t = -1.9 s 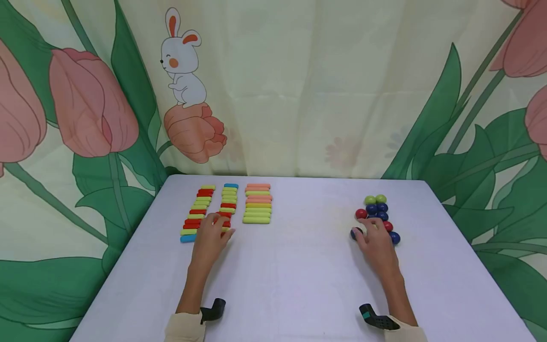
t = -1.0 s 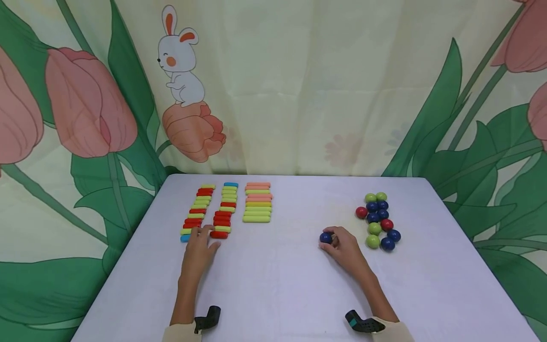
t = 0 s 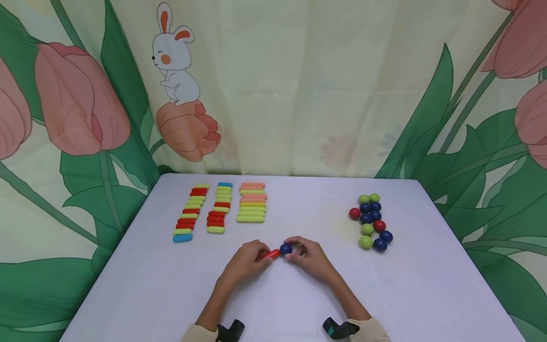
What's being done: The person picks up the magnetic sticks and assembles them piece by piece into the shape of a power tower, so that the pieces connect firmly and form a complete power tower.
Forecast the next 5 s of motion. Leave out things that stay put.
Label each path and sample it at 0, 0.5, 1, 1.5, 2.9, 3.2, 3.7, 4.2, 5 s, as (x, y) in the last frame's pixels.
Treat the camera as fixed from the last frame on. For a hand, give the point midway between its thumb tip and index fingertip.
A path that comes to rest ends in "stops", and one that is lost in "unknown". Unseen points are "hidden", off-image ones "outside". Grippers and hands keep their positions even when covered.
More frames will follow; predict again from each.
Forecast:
dark blue magnetic ball: (285, 249) (285, 247) (283, 249) (283, 251) (265, 251) (264, 253) (259, 250) (254, 242) (254, 244)
red magnetic stick: (272, 254) (275, 256) (279, 264) (282, 270) (281, 249) (280, 250) (273, 247) (269, 242) (269, 246)
green magnetic ball: (365, 242) (365, 242) (365, 242) hidden (297, 247) (294, 244) (287, 242) (284, 243) (284, 246)
left hand: (274, 260) (278, 261) (283, 250) (285, 265) (277, 255) (276, 257) (270, 253) (255, 243) (219, 242)
right hand: (288, 251) (287, 248) (297, 242) (351, 226) (297, 249) (301, 245) (364, 231) (378, 248) (368, 251)

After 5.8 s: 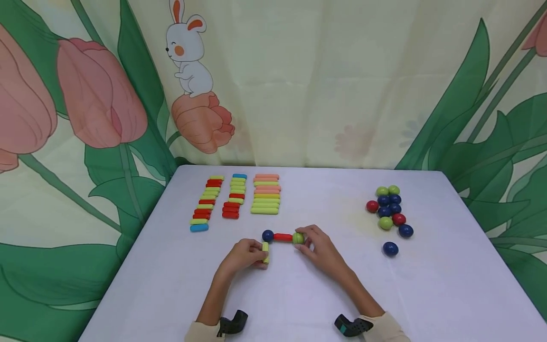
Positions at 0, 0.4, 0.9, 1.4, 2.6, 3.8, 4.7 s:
dark blue magnetic ball: (268, 236) (269, 239) (271, 244) (270, 238) (291, 224) (281, 223) (267, 243)
green magnetic ball: (298, 238) (300, 237) (300, 235) (301, 236) (291, 254) (296, 250) (291, 227)
yellow-green magnetic stick: (266, 253) (272, 255) (275, 258) (273, 255) (277, 227) (272, 230) (279, 257)
red magnetic stick: (231, 216) (231, 216) (231, 216) hidden (262, 240) (281, 255) (298, 240)
left hand: (269, 254) (272, 254) (279, 251) (253, 227) (264, 237) (276, 243) (276, 245)
right hand: (299, 241) (299, 238) (300, 238) (300, 238) (290, 258) (295, 255) (355, 226)

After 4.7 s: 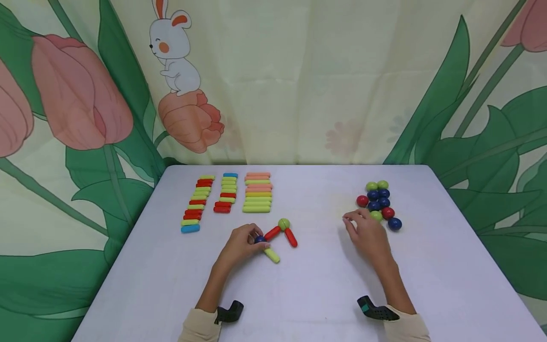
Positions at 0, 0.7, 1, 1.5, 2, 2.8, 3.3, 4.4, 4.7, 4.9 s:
dark blue magnetic ball: (260, 241) (270, 257) (270, 260) (269, 268) (268, 267) (280, 263) (292, 256) (297, 254) stops
red magnetic stick: (272, 234) (274, 243) (272, 251) (271, 253) (267, 251) (268, 253) (276, 253) stops
green magnetic ball: (284, 224) (278, 227) (277, 229) (275, 233) (266, 232) (256, 245) (260, 252) (266, 254) stops
yellow-green magnetic stick: (272, 255) (287, 259) (287, 262) (286, 268) (285, 262) (290, 249) (288, 239) stops
red magnetic stick: (291, 237) (291, 234) (290, 236) (289, 235) (280, 231) (270, 230) (272, 234) (273, 239) stops
dark blue magnetic ball: hidden (362, 235) (329, 236) (304, 235) (294, 229) (279, 221) (279, 223) (281, 225) stops
left hand: (268, 243) (282, 232) (293, 239) (291, 239) (283, 234) (271, 235) (273, 239) (265, 234) (228, 213) (227, 212)
right hand: (346, 221) (359, 236) (327, 238) (303, 236) (294, 263) (295, 246) (292, 235) (291, 240) (290, 240) (288, 245)

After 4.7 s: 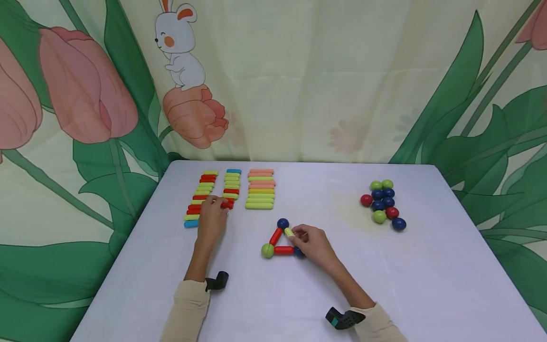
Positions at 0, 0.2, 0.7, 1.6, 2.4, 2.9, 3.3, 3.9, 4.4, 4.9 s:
dark blue magnetic ball: (298, 252) (298, 248) (303, 231) (304, 228) (303, 225) (301, 224) (296, 221) (268, 227) (270, 236) (280, 250)
red magnetic stick: (284, 251) (281, 251) (293, 243) (294, 240) (297, 237) (297, 237) (294, 235) (283, 230) (283, 231) (286, 235)
green magnetic ball: (268, 251) (266, 252) (283, 255) (284, 252) (290, 251) (292, 250) (292, 252) (298, 233) (297, 224) (291, 223)
yellow-green magnetic stick: (290, 234) (289, 236) (288, 229) (289, 226) (289, 225) (287, 225) (283, 227) (273, 239) (283, 246) (295, 248)
red magnetic stick: (275, 237) (274, 238) (278, 240) (279, 236) (282, 237) (282, 238) (279, 240) (290, 242) (297, 237) (300, 234)
dark blue magnetic ball: (283, 224) (281, 225) (273, 226) (276, 223) (274, 226) (272, 228) (268, 232) (280, 256) (296, 256) (311, 248)
red magnetic stick: (227, 206) (227, 207) (249, 213) (275, 213) (274, 216) (271, 218) (267, 223) (279, 250) (296, 249) (313, 242)
red magnetic stick: (227, 200) (227, 200) (227, 200) (227, 200) (231, 201) (232, 208) (250, 211) (269, 215) (269, 226) (276, 240)
left hand: (231, 209) (230, 208) (254, 216) (278, 217) (241, 204) (237, 211) (255, 215) (273, 217) (274, 233) (281, 248)
right hand: (292, 238) (290, 243) (300, 233) (303, 230) (304, 228) (298, 228) (289, 234) (294, 234) (302, 223) (306, 220)

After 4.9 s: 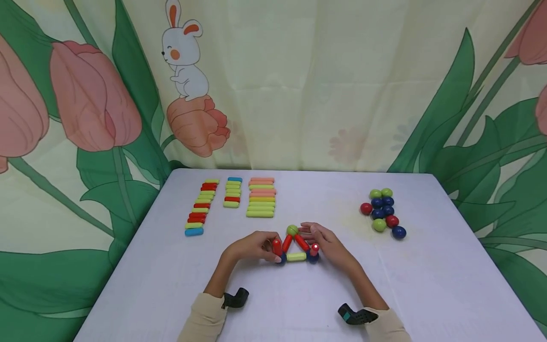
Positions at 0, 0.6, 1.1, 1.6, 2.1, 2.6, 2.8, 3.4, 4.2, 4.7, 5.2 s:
dark blue magnetic ball: (281, 258) (282, 259) (291, 268) (297, 269) (296, 269) (298, 267) (299, 267) (299, 270) (276, 265) stops
red magnetic stick: (287, 243) (288, 244) (287, 249) (288, 252) (287, 252) (288, 251) (288, 251) (287, 255) (269, 248) (272, 248) (274, 250)
green magnetic ball: (292, 231) (293, 231) (284, 236) (282, 240) (281, 240) (280, 240) (280, 240) (280, 243) (265, 237) (268, 235) (273, 238)
yellow-green magnetic stick: (297, 256) (298, 257) (303, 257) (305, 255) (304, 255) (305, 252) (306, 252) (304, 254) (285, 252) (286, 254) (289, 259)
red magnetic stick: (302, 242) (303, 243) (299, 242) (297, 241) (297, 240) (295, 239) (295, 239) (293, 241) (280, 239) (282, 238) (287, 244)
dark blue magnetic ball: (313, 256) (314, 255) (312, 244) (312, 241) (311, 240) (309, 238) (309, 238) (307, 240) (295, 241) (297, 243) (302, 251)
red magnetic stick: (315, 250) (317, 249) (317, 241) (316, 236) (315, 235) (313, 231) (313, 230) (311, 232) (297, 233) (299, 237) (303, 244)
red magnetic stick: (278, 248) (279, 250) (288, 260) (293, 262) (293, 261) (295, 261) (295, 260) (295, 263) (272, 259) stops
yellow-green magnetic stick: (231, 204) (231, 204) (235, 204) (236, 217) (277, 225) (282, 229) (281, 230) (280, 234) (265, 227) (270, 225) (274, 228)
red magnetic ball: (366, 208) (366, 208) (366, 208) (366, 208) (366, 208) (366, 208) (366, 208) (366, 208) (366, 208) (364, 208) (341, 213)
left hand: (282, 257) (250, 225) (237, 210) (240, 221) (281, 229) (286, 236) (287, 239) (285, 244) (272, 238) (276, 235) (281, 236)
right hand: (307, 228) (312, 248) (312, 247) (313, 242) (312, 241) (312, 239) (312, 238) (310, 239) (321, 227) (369, 207) (343, 211)

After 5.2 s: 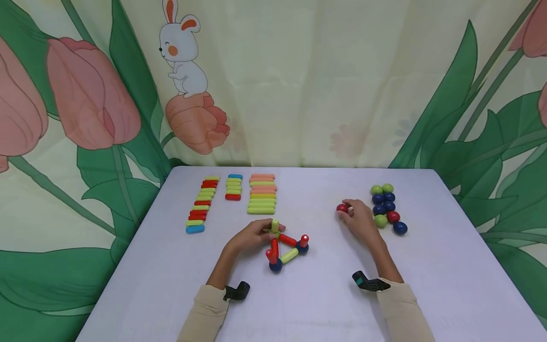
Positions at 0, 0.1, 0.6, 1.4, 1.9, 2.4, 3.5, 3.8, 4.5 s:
dark blue magnetic ball: (275, 265) (276, 267) (276, 265) (279, 267) (289, 266) (287, 266) (289, 268) (296, 267) (309, 250)
red magnetic stick: (275, 247) (276, 248) (280, 248) (281, 248) (284, 247) (283, 246) (283, 250) (286, 250) (296, 246)
yellow-green magnetic stick: (290, 256) (290, 257) (292, 260) (295, 259) (300, 253) (299, 253) (299, 254) (303, 250) (304, 235)
red magnetic stick: (288, 240) (289, 242) (294, 244) (295, 243) (295, 239) (294, 238) (293, 240) (293, 238) (292, 229)
dark blue magnetic ball: (303, 247) (304, 250) (307, 255) (308, 252) (310, 243) (309, 242) (308, 243) (308, 237) (299, 223)
red magnetic stick: (304, 240) (306, 243) (309, 249) (311, 246) (313, 236) (312, 236) (311, 237) (310, 230) (301, 215)
red magnetic stick: (271, 256) (272, 257) (272, 255) (276, 258) (284, 258) (284, 258) (284, 259) (293, 260) (309, 245)
red magnetic ball: (342, 209) (329, 210) (293, 216) (287, 218) (291, 215) (280, 219) (279, 221) stops
green magnetic ball: (380, 220) (380, 220) (380, 220) (380, 220) (376, 220) (368, 222) (316, 228) (315, 222) (304, 203)
left hand: (282, 233) (284, 233) (287, 234) (287, 234) (288, 234) (287, 232) (286, 240) (287, 241) (292, 242)
right hand: (344, 208) (331, 210) (297, 217) (318, 210) (378, 214) (371, 221) (315, 232) (312, 233) (366, 211)

